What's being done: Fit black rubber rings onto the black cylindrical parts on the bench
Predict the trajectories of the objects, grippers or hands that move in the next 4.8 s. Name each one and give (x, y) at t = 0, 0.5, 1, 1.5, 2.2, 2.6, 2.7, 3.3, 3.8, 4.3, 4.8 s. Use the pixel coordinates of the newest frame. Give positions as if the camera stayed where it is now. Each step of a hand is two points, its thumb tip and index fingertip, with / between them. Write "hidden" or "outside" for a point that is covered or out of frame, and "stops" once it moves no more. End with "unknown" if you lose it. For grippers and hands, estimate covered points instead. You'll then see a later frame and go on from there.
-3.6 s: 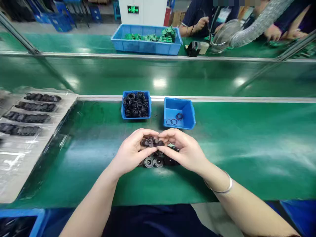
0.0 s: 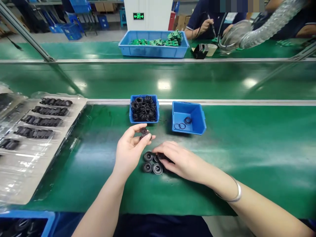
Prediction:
handful of small black inserts: (145, 132) (145, 134) (155, 139) (159, 143) (145, 134) (146, 134) (146, 135) (161, 148) (139, 134) (137, 135) hidden
left hand: (151, 135)/(146, 126) (153, 138)/(148, 128) (160, 145)/(157, 134) (162, 149)/(160, 139) (150, 136)/(147, 131) (151, 137)/(149, 131) (152, 138)/(149, 132) (157, 151)/(162, 134) (144, 136)/(142, 129) (144, 135)/(144, 131) (142, 134)/(144, 132)
right hand: (162, 161)/(152, 155) (160, 164)/(153, 155) (163, 152)/(162, 135) (167, 152)/(163, 141) (162, 175)/(152, 170) (160, 174)/(151, 168) (160, 174)/(151, 168) (157, 156)/(157, 145) (154, 157)/(145, 153) (149, 158)/(143, 154) (150, 159)/(143, 153)

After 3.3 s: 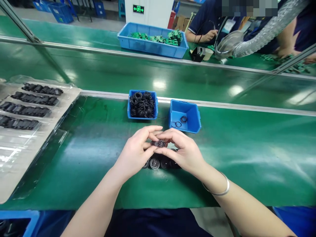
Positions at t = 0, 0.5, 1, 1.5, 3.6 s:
batch of black cylindrical parts: (160, 161) (160, 161) (160, 161) (160, 161) (211, 157)
handful of small black inserts: (160, 144) (138, 129) (137, 130) hidden hidden
left hand: (156, 147)/(162, 130) (143, 131)/(142, 125) (144, 131)/(143, 126) (142, 129)/(144, 127) unknown
right hand: (156, 151)/(157, 140) (151, 153)/(143, 148) (147, 153)/(141, 149) (148, 155)/(140, 149) (174, 172)/(167, 153)

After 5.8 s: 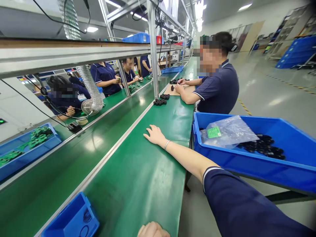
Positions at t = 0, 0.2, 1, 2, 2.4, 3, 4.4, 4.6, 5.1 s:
right hand: (144, 135)/(147, 130) (142, 146)/(145, 139) unknown

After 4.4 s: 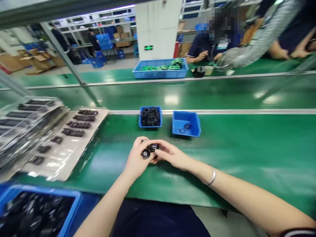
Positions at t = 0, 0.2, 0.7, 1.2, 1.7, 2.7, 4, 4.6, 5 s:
black cylindrical part: hidden hidden (163, 154) (165, 152) (166, 151) (168, 149) stops
black cylindrical part: hidden hidden (175, 142) hidden hidden (177, 146) (176, 149) stops
black cylindrical part: (154, 147) (165, 143) (157, 141) (154, 141) (154, 144) hidden (158, 148) (156, 144) (161, 148)
black cylindrical part: (146, 153) (156, 144) (150, 143) (148, 142) (149, 145) (155, 149) (154, 149) (147, 142) (156, 151)
left hand: (152, 152)/(156, 143) (169, 147)/(169, 139) (161, 144)/(160, 138) (158, 143)/(156, 140) (156, 146)/(157, 141) (163, 151)/(165, 144) (164, 153)/(165, 147) (160, 146)/(159, 141) (163, 151)/(166, 145)
right hand: (155, 153)/(149, 145) (170, 154)/(166, 143) (179, 139)/(174, 139) (172, 153)/(162, 149) (171, 154)/(161, 152) (174, 151)/(172, 145) (187, 154)/(180, 144) (184, 145)/(180, 141) (184, 144)/(181, 142)

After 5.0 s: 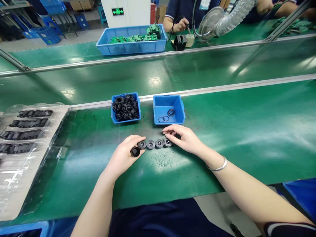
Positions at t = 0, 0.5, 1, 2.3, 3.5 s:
black cylindrical part: (135, 151) (117, 141) (124, 137) (134, 147) (134, 147)
black cylindrical part: hidden (119, 149) hidden (123, 159) (171, 160)
left hand: (144, 149)/(147, 140) (117, 130)/(126, 133) (127, 139)/(127, 133) (126, 162)/(123, 145) (173, 165)/(174, 154)

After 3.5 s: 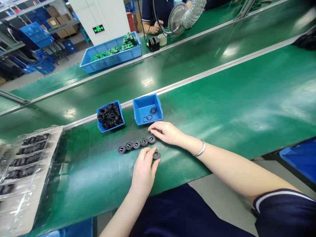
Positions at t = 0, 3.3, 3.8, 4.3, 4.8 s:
black cylindrical part: (156, 155) hidden hidden (155, 147) (155, 147)
black cylindrical part: hidden hidden hidden (66, 207) (135, 173)
black cylindrical part: hidden hidden hidden (58, 227) (127, 190)
pair of black cylindrical parts: hidden hidden hidden outside (120, 200)
left hand: (158, 160)/(158, 149) outside outside (41, 219)/(60, 203) (118, 172)/(129, 175)

